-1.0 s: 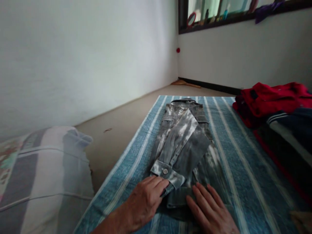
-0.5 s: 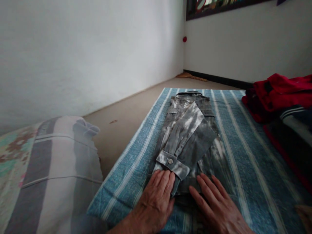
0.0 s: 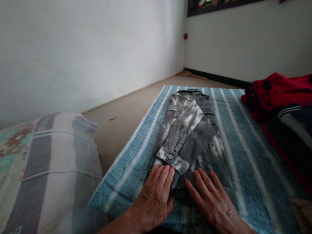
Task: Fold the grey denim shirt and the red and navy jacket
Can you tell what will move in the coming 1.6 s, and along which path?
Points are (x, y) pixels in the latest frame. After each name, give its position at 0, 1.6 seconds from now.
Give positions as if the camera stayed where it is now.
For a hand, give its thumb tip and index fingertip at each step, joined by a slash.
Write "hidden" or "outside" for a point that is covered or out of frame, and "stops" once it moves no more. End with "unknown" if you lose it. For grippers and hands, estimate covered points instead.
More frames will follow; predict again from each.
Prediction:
grey denim shirt: (190, 140) (191, 132)
left hand: (169, 195)/(175, 172) (167, 170)/(176, 167)
right hand: (196, 196)/(187, 182) (196, 175)/(188, 162)

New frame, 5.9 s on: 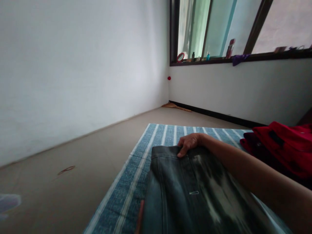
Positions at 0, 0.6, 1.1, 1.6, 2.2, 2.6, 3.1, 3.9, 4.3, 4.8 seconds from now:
grey denim shirt: (195, 192) (185, 191) (193, 199) stops
right hand: (178, 160)/(178, 159) (174, 160)/(177, 158) (182, 167)/(182, 154) (186, 170)/(185, 153) (191, 172)/(190, 158) (198, 211)/(195, 191) (205, 217)/(200, 199) outside outside outside

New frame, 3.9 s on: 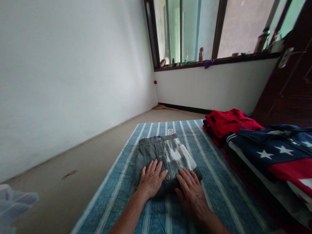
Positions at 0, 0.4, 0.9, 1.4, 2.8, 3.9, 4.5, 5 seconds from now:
left hand: (165, 171)/(161, 163) (166, 172)/(162, 163) (158, 170)/(151, 162) (166, 158)/(158, 152) unknown
right hand: (178, 187)/(175, 178) (181, 188)/(176, 178) (183, 187)/(177, 177) stops

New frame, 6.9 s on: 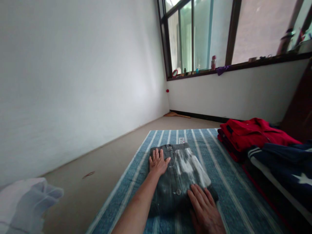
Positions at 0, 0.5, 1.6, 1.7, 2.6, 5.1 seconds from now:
left hand: (168, 156)/(161, 150) (175, 154)/(170, 145) unknown

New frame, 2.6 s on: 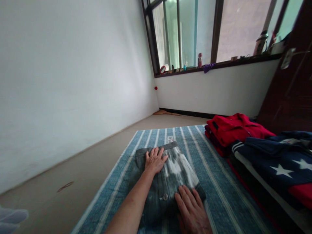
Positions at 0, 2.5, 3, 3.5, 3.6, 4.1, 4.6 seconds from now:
right hand: (184, 207)/(176, 196) (184, 215)/(173, 201) (186, 215)/(177, 200) (184, 215)/(175, 201) (185, 214)/(176, 199) (184, 210)/(177, 197) (183, 208)/(176, 197)

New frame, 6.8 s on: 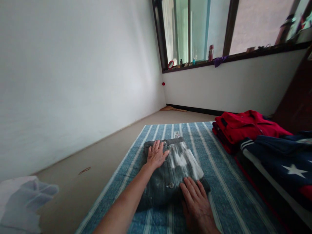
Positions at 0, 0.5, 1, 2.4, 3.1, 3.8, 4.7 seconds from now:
grey denim shirt: (170, 170) (170, 170) (170, 170) (168, 170) (166, 171) (168, 171) (168, 163)
left hand: (167, 151)/(162, 143) (142, 174)/(141, 173) (144, 177)/(144, 183) (144, 176)/(141, 182) (144, 174)/(142, 180) (144, 166)/(143, 172) unknown
right hand: (186, 197)/(180, 186) (189, 199)/(181, 186) (191, 201)/(182, 187) (192, 200)/(180, 183) (191, 198)/(179, 182) (190, 156)/(192, 157) (163, 184)/(153, 165)

